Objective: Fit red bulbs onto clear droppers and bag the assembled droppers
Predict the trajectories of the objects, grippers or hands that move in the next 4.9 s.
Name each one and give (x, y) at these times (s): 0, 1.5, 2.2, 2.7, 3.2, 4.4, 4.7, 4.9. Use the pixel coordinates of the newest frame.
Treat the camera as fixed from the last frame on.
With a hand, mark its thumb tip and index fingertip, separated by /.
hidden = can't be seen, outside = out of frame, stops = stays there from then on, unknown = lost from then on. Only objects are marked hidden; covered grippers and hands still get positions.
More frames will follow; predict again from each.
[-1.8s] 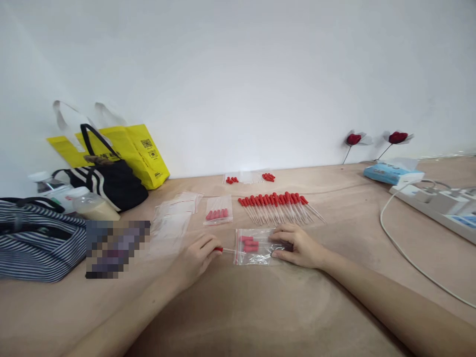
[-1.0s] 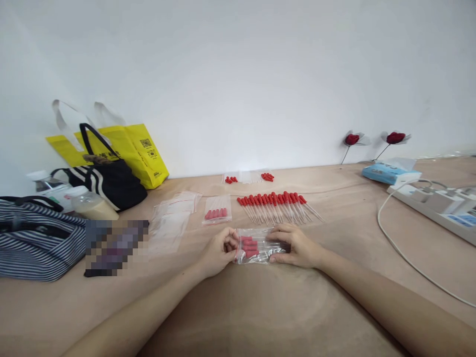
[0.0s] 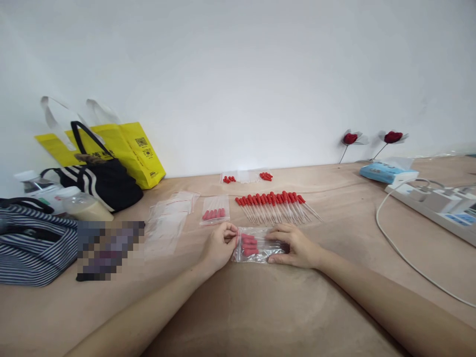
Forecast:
clear zip bag with red seal: (258, 245) (257, 246) (256, 245) (257, 244) (257, 245) (255, 248) (255, 248) (254, 255)
clear dropper with red bulb: (243, 209) (207, 226) (226, 230) (243, 231) (250, 231) (251, 234) (253, 235) (251, 240)
left hand: (241, 238)/(237, 235) (196, 224)/(199, 225) (214, 230)/(218, 229) (233, 232)/(236, 229) (242, 232)/(246, 226) (235, 237)/(241, 233) (241, 237)/(241, 238) (239, 247)/(235, 243)

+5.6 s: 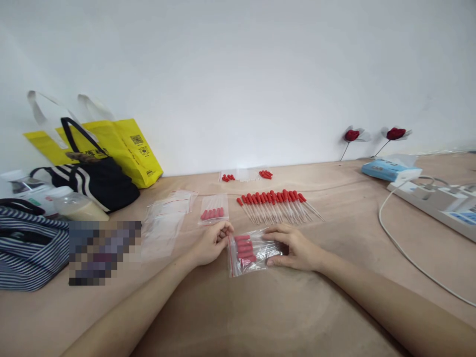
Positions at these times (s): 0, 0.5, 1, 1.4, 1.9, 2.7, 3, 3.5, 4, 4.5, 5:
clear zip bag with red seal: (254, 252) (245, 263) (205, 207) (212, 203) stops
clear zip bag with red seal: hidden hidden hidden hidden (162, 224) (162, 238) (183, 276) (268, 255) (275, 252) stops
left hand: (234, 238)/(231, 235) (245, 248)/(233, 246) (200, 210)/(191, 212) (201, 214)/(192, 214) (166, 233)/(167, 230) (170, 219)/(165, 219) (179, 243)/(173, 242) (262, 245)/(251, 246) (263, 242)/(259, 248) (237, 202)/(241, 203) (232, 203)/(237, 207)
right hand: (269, 267)/(260, 239) (270, 269)/(259, 242) (270, 270)/(260, 244) (270, 269)/(261, 244) (270, 269)/(261, 245) (270, 270)/(261, 244) (269, 267)/(260, 243) (265, 285)/(256, 232) (263, 285)/(255, 238) (273, 288)/(258, 237) (272, 287)/(258, 237)

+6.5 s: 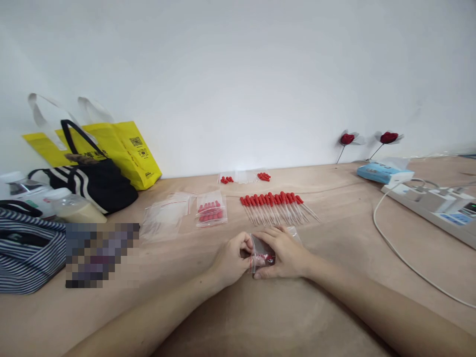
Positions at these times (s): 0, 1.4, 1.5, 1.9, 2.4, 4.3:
clear zip bag with red seal: (271, 249) (267, 250) (267, 251) (268, 251) (269, 250) (260, 253)
clear dropper with red bulb: (247, 209) (245, 202) (241, 203) (222, 239) (246, 246) (263, 248)
left hand: (260, 260)/(251, 252) (255, 194)/(246, 196) (249, 190)/(241, 195) (209, 225)/(205, 229) (239, 250)/(231, 245) (237, 184)/(236, 184)

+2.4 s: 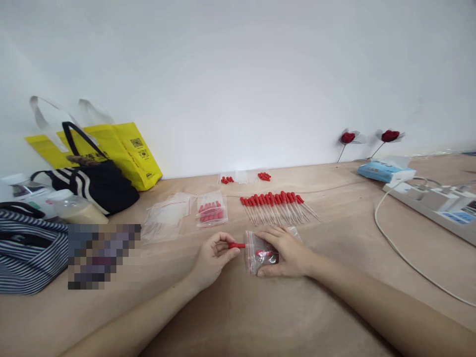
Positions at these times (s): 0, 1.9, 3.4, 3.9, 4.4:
clear dropper with red bulb: (246, 246) (263, 247) stops
clear dropper with red bulb: (247, 209) (243, 208) (215, 242) (243, 243) (255, 245)
left hand: (240, 250)/(232, 245) (237, 184)/(236, 184) (200, 240)/(192, 238) (234, 244)/(227, 239) (242, 248)/(241, 246)

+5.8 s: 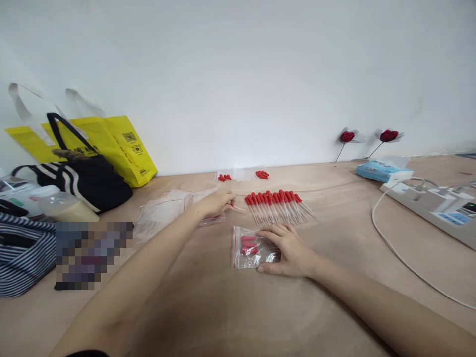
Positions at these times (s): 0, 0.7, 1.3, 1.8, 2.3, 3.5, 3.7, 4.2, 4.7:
clear dropper with red bulb: (236, 207) (218, 243) (232, 241) (248, 243) (255, 244) hidden hidden hidden hidden
left hand: (228, 207)/(230, 208) (202, 244)/(204, 246) (217, 243)/(221, 243) (236, 245)/(240, 241) (244, 240)/(242, 238) (245, 238)/(242, 241) (247, 240)/(245, 240) (248, 242)/(246, 241) (250, 243)/(253, 241)

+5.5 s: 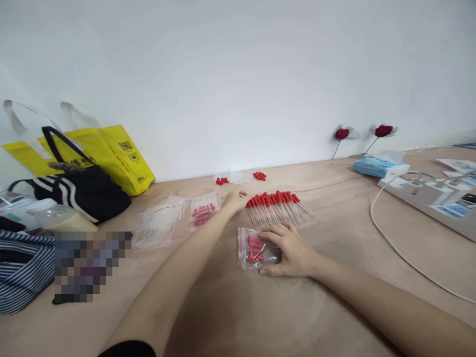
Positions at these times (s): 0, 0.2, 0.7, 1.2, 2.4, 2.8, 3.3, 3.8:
clear dropper with red bulb: (251, 212) (251, 212) (231, 207) (219, 240) (251, 259) (264, 264) (265, 266) (258, 271)
left hand: (252, 197)/(248, 198) (255, 194)/(251, 197) (225, 187)/(223, 194) (206, 225)/(201, 228) (241, 257)/(241, 248) (250, 261)/(242, 251) (245, 257)/(235, 239) (245, 246)/(239, 232)
right hand: (263, 276)/(257, 239) (263, 276)/(257, 239) (263, 276)/(257, 239) (263, 276)/(257, 239) (263, 276)/(256, 239) (264, 276)/(256, 240) (267, 246)/(268, 236) (265, 253)/(265, 245)

